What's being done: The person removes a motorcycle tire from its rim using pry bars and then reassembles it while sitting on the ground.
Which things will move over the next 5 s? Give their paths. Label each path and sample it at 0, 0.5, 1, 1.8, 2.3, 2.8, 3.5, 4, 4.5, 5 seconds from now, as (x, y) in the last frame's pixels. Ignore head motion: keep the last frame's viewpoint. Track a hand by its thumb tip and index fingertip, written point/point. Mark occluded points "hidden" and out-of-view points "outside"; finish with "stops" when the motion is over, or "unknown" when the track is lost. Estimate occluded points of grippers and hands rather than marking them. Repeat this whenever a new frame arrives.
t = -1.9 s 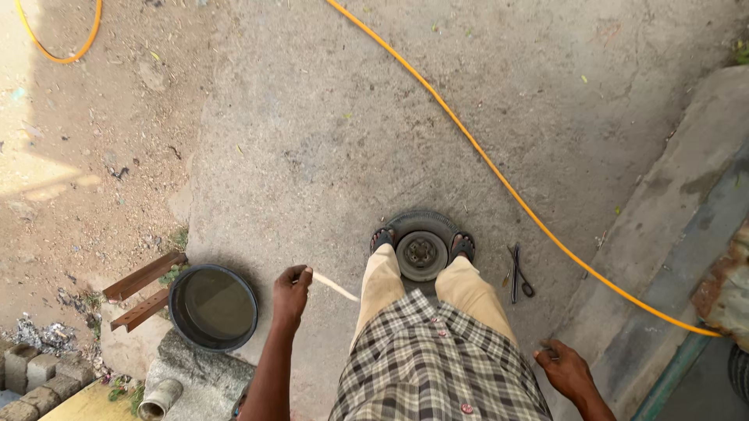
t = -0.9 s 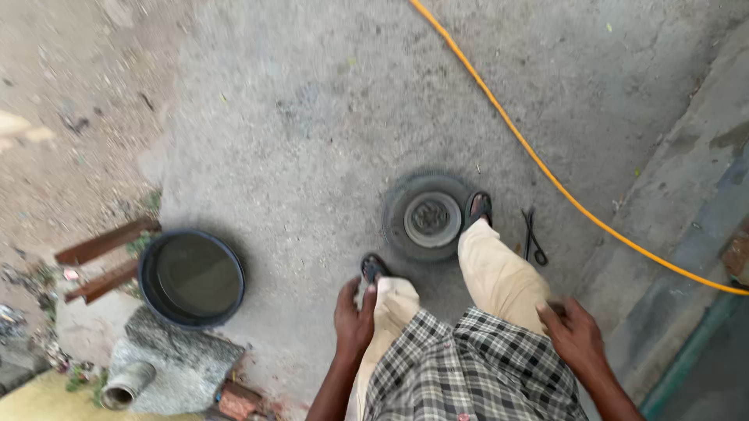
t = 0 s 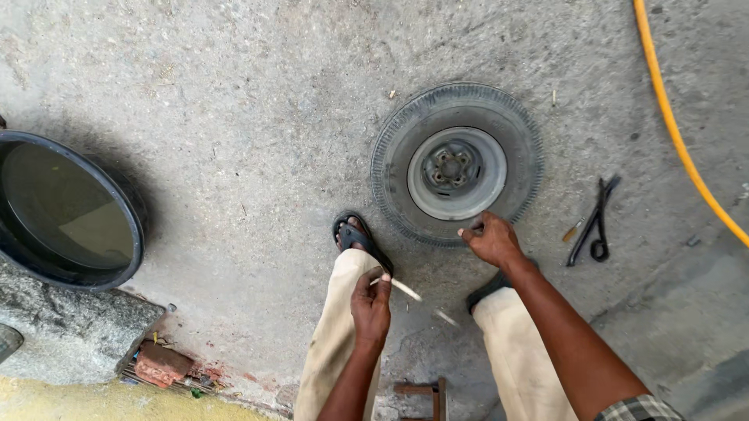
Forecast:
small tire on silver rim: (455, 166) (479, 178) (471, 190) (479, 164) (487, 172) (467, 193) (435, 176) stops
dark pry bar with loop handle: (602, 220) (602, 220) (602, 220) (602, 220) (602, 220) (602, 220) (602, 220) (592, 240) (574, 239) (595, 275)
shiny flat steel pry bar: (591, 221) (591, 221) (591, 221) (591, 221) (591, 221) (591, 221) (591, 221) (591, 221) (586, 237) (599, 272)
left hand: (386, 278)/(383, 272) (394, 265)/(393, 262) (367, 257)/(374, 256) (386, 263)/(389, 262) (394, 256)/(396, 254) (396, 254)/(399, 254) (393, 264)/(394, 262) (371, 265)/(365, 266) (368, 271)/(361, 272) (449, 301)/(442, 294)
right hand: (460, 233)/(475, 227) (434, 186)/(457, 178) (483, 172)/(473, 172) (539, 229)/(526, 227) (439, 179)/(460, 176) (442, 223)/(449, 203) (502, 242)/(515, 239) (598, 251)/(615, 240) (595, 241)/(613, 237) (608, 276)/(619, 272)

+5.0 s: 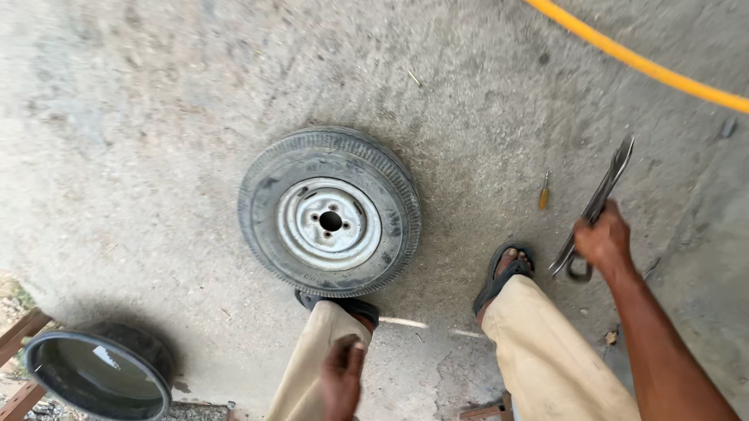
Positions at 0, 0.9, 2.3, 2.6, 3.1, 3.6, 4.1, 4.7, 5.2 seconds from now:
dark pry bar with loop handle: (599, 208) outside outside outside outside outside outside outside hidden
shiny flat steel pry bar: (593, 207) outside outside outside outside outside outside outside outside
left hand: (364, 343)/(362, 335) outside outside outside outside outside outside outside outside
right hand: (580, 219)/(595, 206) outside outside outside outside outside outside outside outside

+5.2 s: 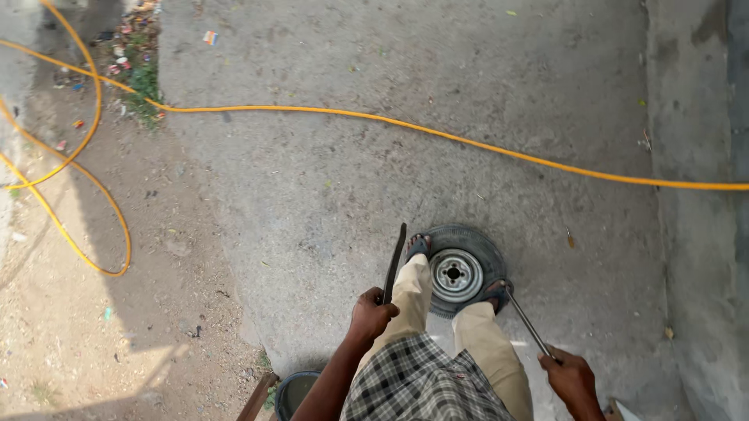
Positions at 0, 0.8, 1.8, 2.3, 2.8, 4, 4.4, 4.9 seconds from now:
dark pry bar with loop handle: (390, 278) (436, 234) (425, 235) (432, 241) stops
shiny flat steel pry bar: (532, 331) (492, 242) (487, 234) (486, 229) (479, 229) (472, 228) (479, 230) (478, 223)
left hand: (395, 308)/(389, 303) (435, 244)/(436, 247) (426, 235)/(424, 239) (424, 250)/(424, 252) (427, 231)/(426, 238) (439, 247)/(435, 251) (442, 250)/(440, 254) (443, 253)/(440, 257)
right hand: (540, 353)/(550, 351) (493, 252)/(495, 254) (486, 244)/(491, 248) (487, 238)/(494, 238) (478, 242)/(483, 243) (475, 234)/(480, 234) (481, 231)/(484, 238) (483, 231)/(491, 232)

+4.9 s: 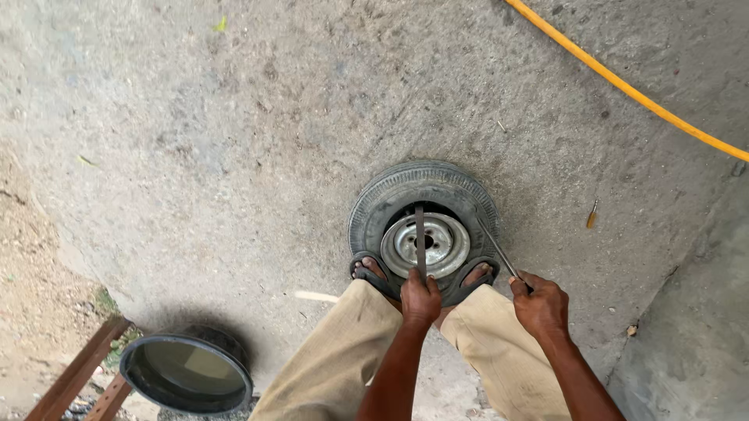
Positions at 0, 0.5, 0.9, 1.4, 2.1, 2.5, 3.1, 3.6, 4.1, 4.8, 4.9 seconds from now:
dark pry bar with loop handle: (421, 250) (426, 250) (430, 253) (426, 246) (428, 241) (427, 246) (429, 233) (428, 252) (411, 247) stops
shiny flat steel pry bar: (504, 260) (489, 239) (478, 237) (464, 247) (462, 248) (458, 257) (460, 245) (456, 262) (446, 253) (516, 297) (517, 298)
left hand: (432, 282)/(425, 284) (434, 283)/(427, 283) (436, 282)/(428, 280) (430, 275)/(424, 279) (426, 273)/(420, 275) (425, 274)/(419, 275) (426, 272)/(421, 272) (433, 275)/(427, 277) (432, 287)/(423, 286) (413, 279)/(389, 264) (415, 280)/(391, 267)
right hand: (513, 284)/(521, 278) (501, 248)/(505, 246) (492, 249)/(503, 250) (473, 281)/(485, 278) (462, 287)/(492, 263) (454, 292)/(471, 285) (456, 294)/(464, 297) (450, 299)/(460, 300) (457, 302)/(466, 296) (539, 333)/(542, 313) (540, 334)/(542, 315)

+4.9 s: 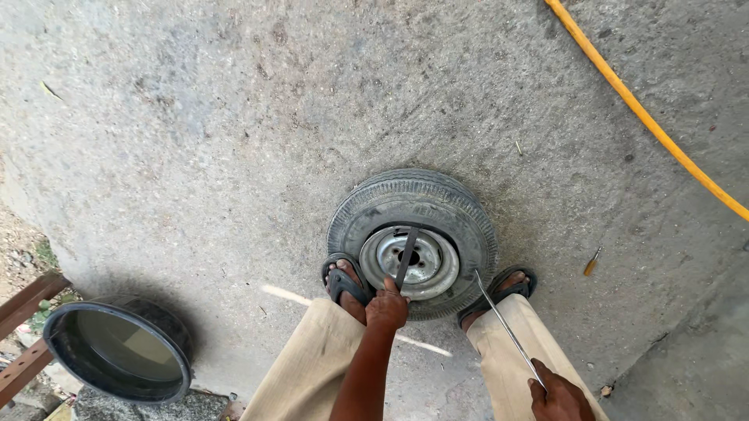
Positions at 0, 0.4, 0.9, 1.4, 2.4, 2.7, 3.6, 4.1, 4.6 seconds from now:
dark pry bar with loop handle: (404, 264) (406, 261) (410, 267) (404, 265) (379, 250) stops
shiny flat steel pry bar: (513, 336) (515, 310) (504, 299) (514, 297) (523, 299) (519, 283) (530, 290) (541, 274) (511, 229)
left hand: (408, 296)/(385, 278) (412, 310)/(394, 301) (415, 309)/(401, 294) (401, 316)/(387, 318) (384, 258)/(365, 252) (370, 298)/(370, 285) (361, 283)/(365, 276) (404, 308)/(402, 303) (515, 212)/(499, 246)
right hand: (533, 379)/(536, 358) (525, 335)/(526, 324) (513, 321)/(513, 310) (516, 321)/(519, 313) (530, 315)/(531, 311) (527, 306)/(528, 300) (543, 306)/(546, 293) (574, 289)/(584, 285) (561, 232)/(574, 234)

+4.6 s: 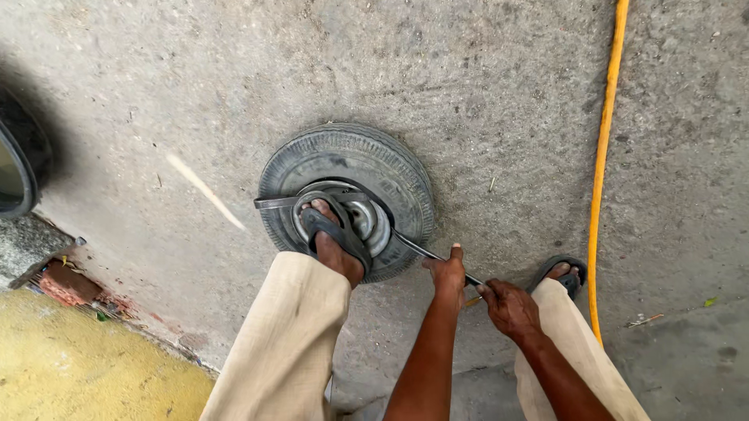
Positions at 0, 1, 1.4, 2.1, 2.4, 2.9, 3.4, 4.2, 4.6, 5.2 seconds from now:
shiny flat steel pry bar: (445, 263) (421, 285) (400, 299) (374, 285) (420, 319) (425, 300) (420, 313) (403, 324) (391, 313) (375, 283)
left hand: (458, 251)/(426, 268) (427, 272)/(426, 277) (430, 279)/(422, 289) (391, 263)/(378, 259) (425, 307)/(408, 298) (427, 288)/(398, 288) (423, 288)/(412, 285) (426, 307)/(409, 306) (406, 301)/(393, 298) (390, 255)/(386, 240)
right hand: (482, 291)/(490, 296) (437, 318)/(440, 340) (391, 313)/(382, 328) (357, 310)/(346, 312) (431, 351)/(424, 366) (448, 319)/(454, 345) (434, 331)/(415, 356) (404, 330)/(394, 328) (391, 299)/(378, 295) (359, 292)/(352, 300)

